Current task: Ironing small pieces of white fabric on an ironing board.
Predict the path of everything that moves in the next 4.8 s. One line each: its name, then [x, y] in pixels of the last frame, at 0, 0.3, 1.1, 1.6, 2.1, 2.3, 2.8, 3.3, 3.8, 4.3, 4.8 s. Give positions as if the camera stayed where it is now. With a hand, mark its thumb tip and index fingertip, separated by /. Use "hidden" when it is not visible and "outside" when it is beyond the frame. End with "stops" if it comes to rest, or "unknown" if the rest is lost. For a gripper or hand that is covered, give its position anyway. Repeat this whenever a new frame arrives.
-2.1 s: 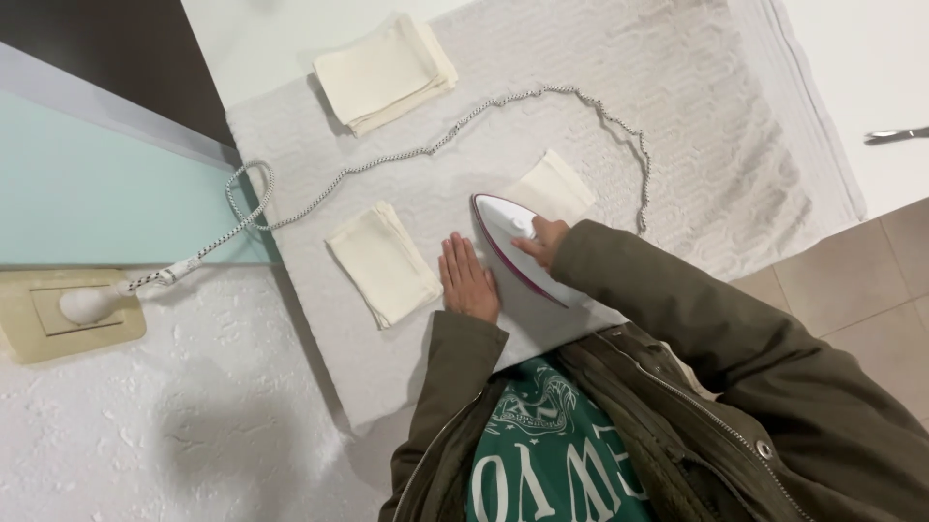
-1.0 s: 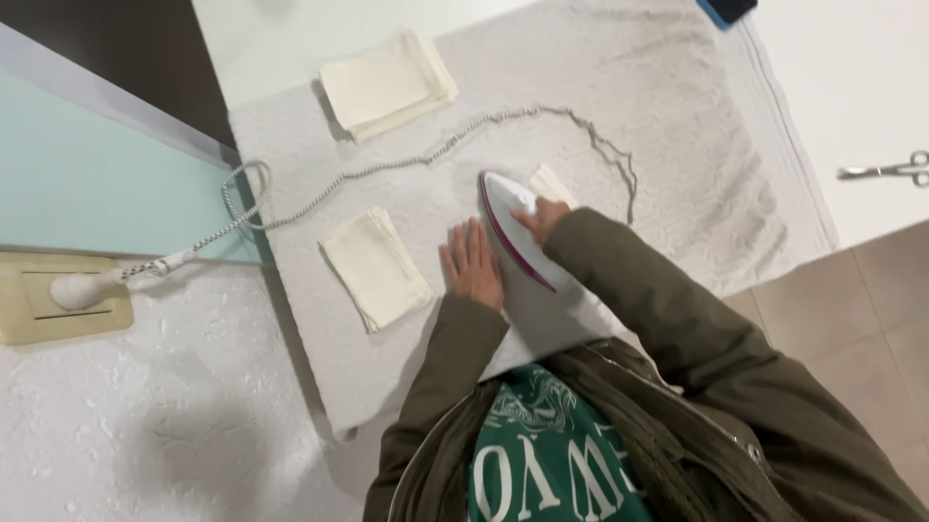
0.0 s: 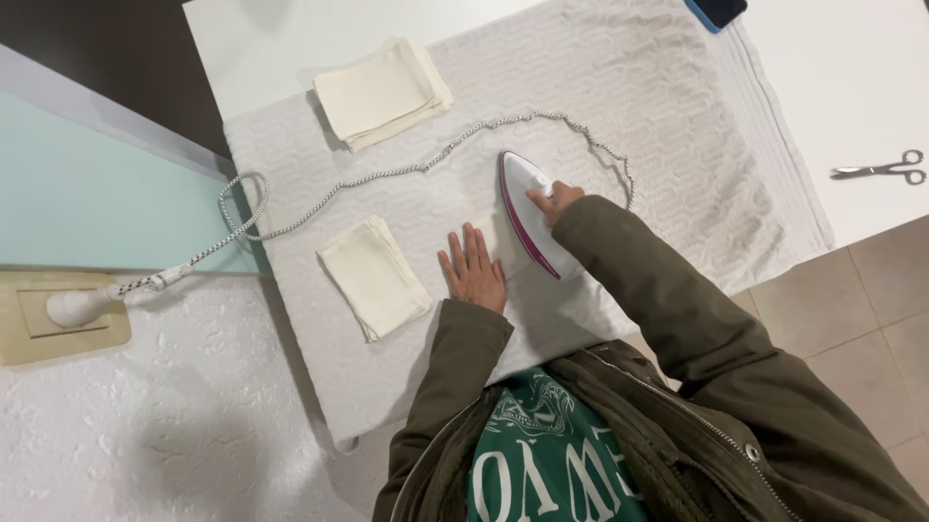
white and purple iron: [539, 212] [548, 204] [579, 201] [625, 164] [640, 152] stops
small white fabric piece: [499, 236] [499, 236] [499, 236] [499, 236] [495, 218] [451, 153] [389, 48] [390, 62] [382, 70] stops
small white fabric piece: [373, 280] [373, 280] [373, 280] [373, 280] [373, 280] [373, 280] [373, 280] [373, 280] [373, 280] [373, 280] [391, 258]
left hand: [498, 261]/[476, 229] [498, 261]/[476, 227] [497, 256]/[475, 225] [480, 232]/[463, 218] [453, 218]/[445, 217] [407, 173]/[401, 169] [361, 71]/[354, 62] [364, 79]/[339, 91] [364, 135]/[361, 130] [371, 201]/[366, 191] [373, 235]/[372, 233]
right hand: [528, 195]/[553, 203] [541, 187]/[565, 198] [574, 178]/[599, 185] [621, 155]/[657, 135] [532, 199]/[523, 187] [489, 138]/[489, 132] [421, 22]/[430, 15] [433, 37]/[448, 23] [462, 117]/[468, 83] [485, 196]/[483, 176] [451, 246]/[445, 217]

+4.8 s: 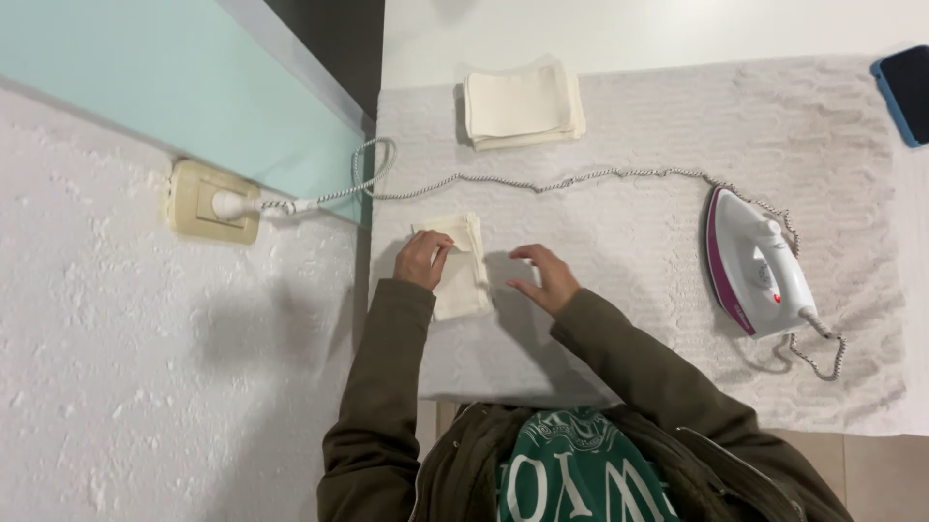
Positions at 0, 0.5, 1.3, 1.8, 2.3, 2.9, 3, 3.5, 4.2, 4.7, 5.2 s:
white and purple iron: [756, 262] [756, 262] [756, 262] [756, 262] [756, 262] [756, 262] [756, 262] [724, 268] [657, 308] [645, 318] [619, 314]
small white fabric piece: [453, 270] [498, 285] [566, 298] [580, 298] [586, 301] [606, 266] [601, 279] [596, 297] stops
left hand: [444, 245]/[443, 243] [473, 258]/[469, 251] [552, 308]/[534, 287] [547, 315]/[530, 279] [551, 297]/[536, 264] [546, 295]/[555, 286] [547, 307]/[557, 301] [545, 309]/[554, 303] [611, 320]/[621, 301] [597, 331]/[591, 287] [549, 324]/[553, 300]
right hand: [510, 279]/[515, 251] [542, 298]/[540, 290] [588, 275]/[591, 267] [778, 317]/[787, 303] [642, 292]/[644, 270] [666, 291]/[665, 279] [663, 302]/[658, 295] [743, 267]/[769, 256] [661, 310]/[684, 314] [645, 317]/[670, 324] [617, 307]/[640, 314]

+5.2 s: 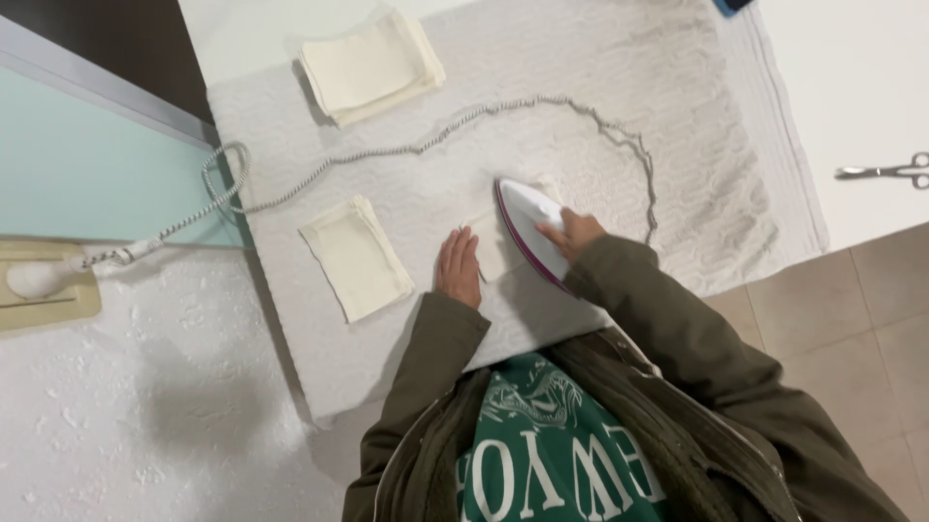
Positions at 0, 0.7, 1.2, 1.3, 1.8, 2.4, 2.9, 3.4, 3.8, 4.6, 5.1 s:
white and purple iron: [540, 233] [493, 236] [486, 251] [481, 241] [481, 238] [471, 229] [482, 244] [472, 232] [484, 247] [481, 233] [496, 238]
left hand: [478, 263]/[475, 237] [462, 283]/[448, 255] [458, 289]/[434, 259] [461, 295]/[437, 264] [463, 301]/[434, 269] stops
right hand: [537, 225]/[559, 226] [489, 235]/[516, 237] [482, 242]/[510, 240] [473, 230]/[501, 230] [473, 224]/[502, 225] [467, 219]/[497, 221] [474, 229]/[504, 229] [467, 222]/[497, 228] [473, 227]/[504, 227] [472, 219]/[504, 221] [491, 220]/[521, 225]

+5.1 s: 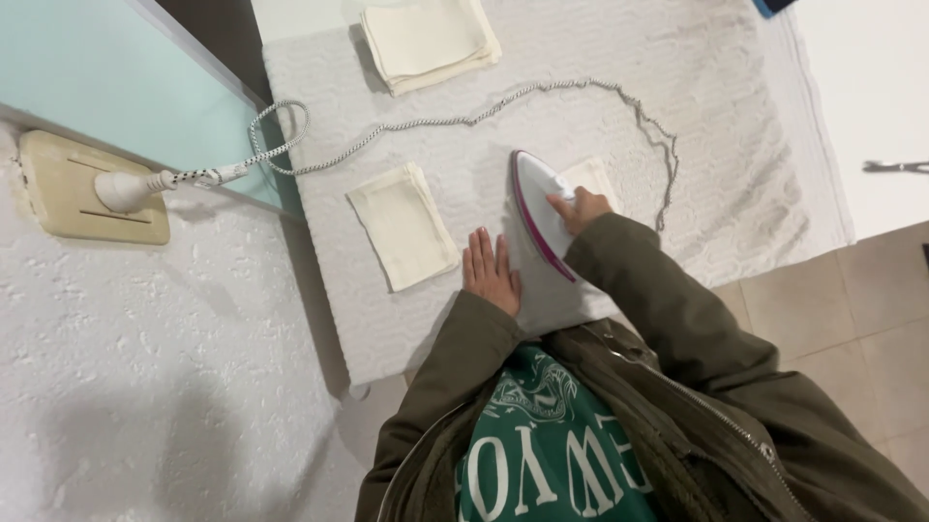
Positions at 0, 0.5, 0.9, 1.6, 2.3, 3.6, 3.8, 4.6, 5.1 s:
white and purple iron: [550, 213] [554, 211] [561, 203] [573, 196] [578, 184] [596, 168] [607, 179] [528, 217] [521, 212]
left hand: [516, 272]/[498, 235] [525, 235]/[514, 199] [525, 234]/[513, 197] [524, 231]/[512, 193] [542, 216]/[528, 181] [538, 221]/[525, 182] [539, 223]/[525, 185] [496, 242]/[475, 209] [497, 241]/[473, 206]
right hand: [549, 193]/[574, 202] [555, 197]/[580, 209] [565, 187]/[587, 199] [571, 177]/[594, 190] [577, 160]/[599, 175] [599, 150]/[621, 167] [608, 153]/[632, 168] [525, 207]/[552, 211] [518, 207]/[542, 210]

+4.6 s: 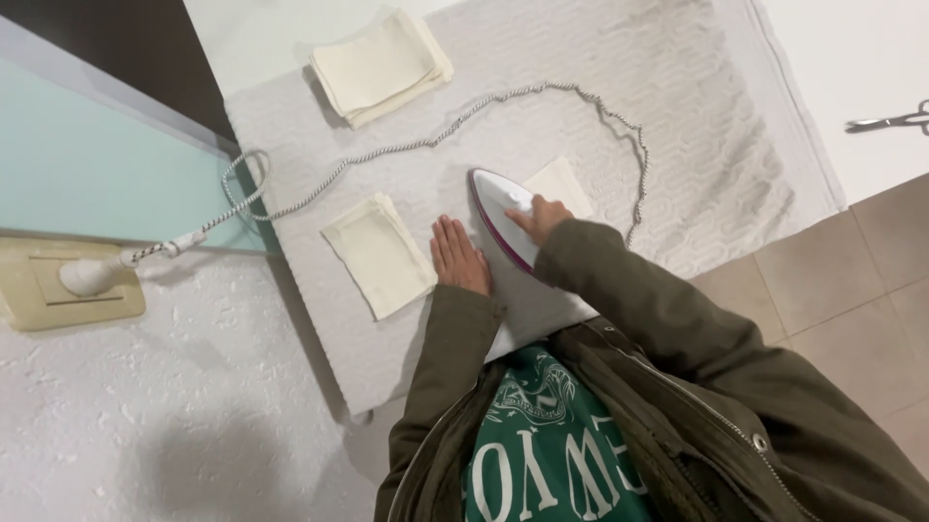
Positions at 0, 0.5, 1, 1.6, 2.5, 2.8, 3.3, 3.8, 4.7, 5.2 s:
white and purple iron: [511, 222] [503, 218] [516, 229] [513, 214] [526, 209] [528, 196] [540, 202] [551, 190] [564, 173] [564, 166]
left hand: [480, 253]/[454, 223] [481, 252]/[452, 221] [478, 252]/[458, 221] [477, 251]/[465, 218] [492, 250]/[481, 211] [505, 242]/[489, 208] stops
right hand: [506, 213]/[534, 213] [498, 214]/[524, 212] [511, 218]/[538, 215] [510, 203]/[537, 201] [524, 192]/[550, 193] [526, 178]/[552, 182] [536, 182]/[562, 183] [547, 170]/[571, 175] [563, 148]/[587, 157] [563, 142]/[588, 152]

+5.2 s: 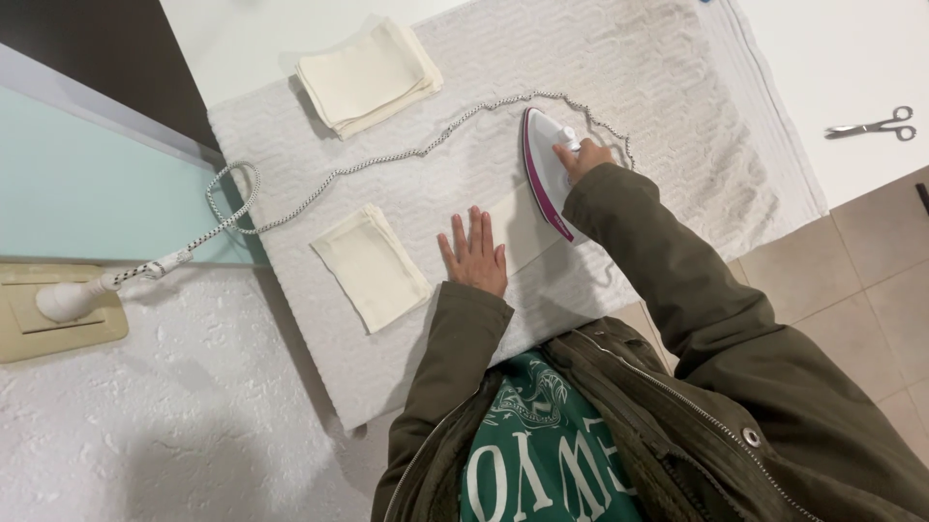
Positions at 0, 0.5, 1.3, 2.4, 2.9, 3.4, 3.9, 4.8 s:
white and purple iron: [556, 171] [558, 173] [569, 170] [554, 203] stops
right hand: [555, 148]/[580, 157] [556, 149]/[579, 160] [564, 146]/[591, 149] [551, 190]/[577, 189] stops

